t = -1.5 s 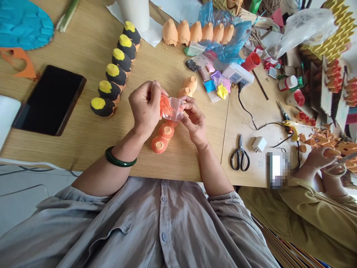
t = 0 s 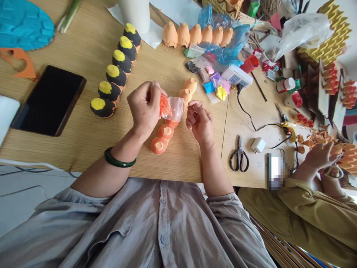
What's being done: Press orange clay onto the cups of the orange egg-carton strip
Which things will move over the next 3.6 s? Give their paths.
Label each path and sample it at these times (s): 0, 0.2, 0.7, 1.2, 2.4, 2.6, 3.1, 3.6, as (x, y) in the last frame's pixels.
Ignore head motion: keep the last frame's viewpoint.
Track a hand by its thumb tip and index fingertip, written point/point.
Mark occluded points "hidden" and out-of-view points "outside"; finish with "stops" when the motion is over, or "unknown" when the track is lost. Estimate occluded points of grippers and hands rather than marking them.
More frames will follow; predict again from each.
small clear plastic bag of orange clay: (171, 108) (171, 109) (175, 111) (178, 116) (175, 110) (174, 110) (181, 105) (223, 84)
left hand: (159, 68)/(163, 98) (159, 70)/(163, 98) (164, 77)/(166, 100) (174, 87)/(173, 106) (164, 81)/(167, 101) (164, 79)/(166, 101) (169, 86)/(173, 93) (181, 93)/(181, 97)
right hand: (192, 101)/(188, 106) (186, 104)/(182, 113) (184, 103)/(182, 112) (185, 101)/(188, 119) (175, 114)/(180, 125) (173, 117)/(178, 128) (188, 103)/(192, 118) (216, 89)/(221, 92)

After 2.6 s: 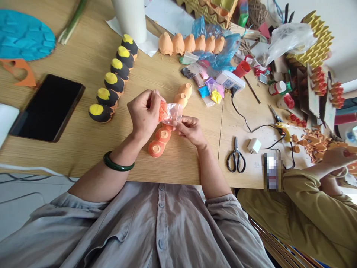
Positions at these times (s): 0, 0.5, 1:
small clear plastic bag of orange clay: (170, 113) (177, 108) (217, 88)
left hand: (160, 85)/(162, 105) (165, 91)/(169, 97) (176, 97)/(177, 101)
right hand: (169, 121)/(174, 131) (183, 107)/(187, 121) (211, 93)/(215, 95)

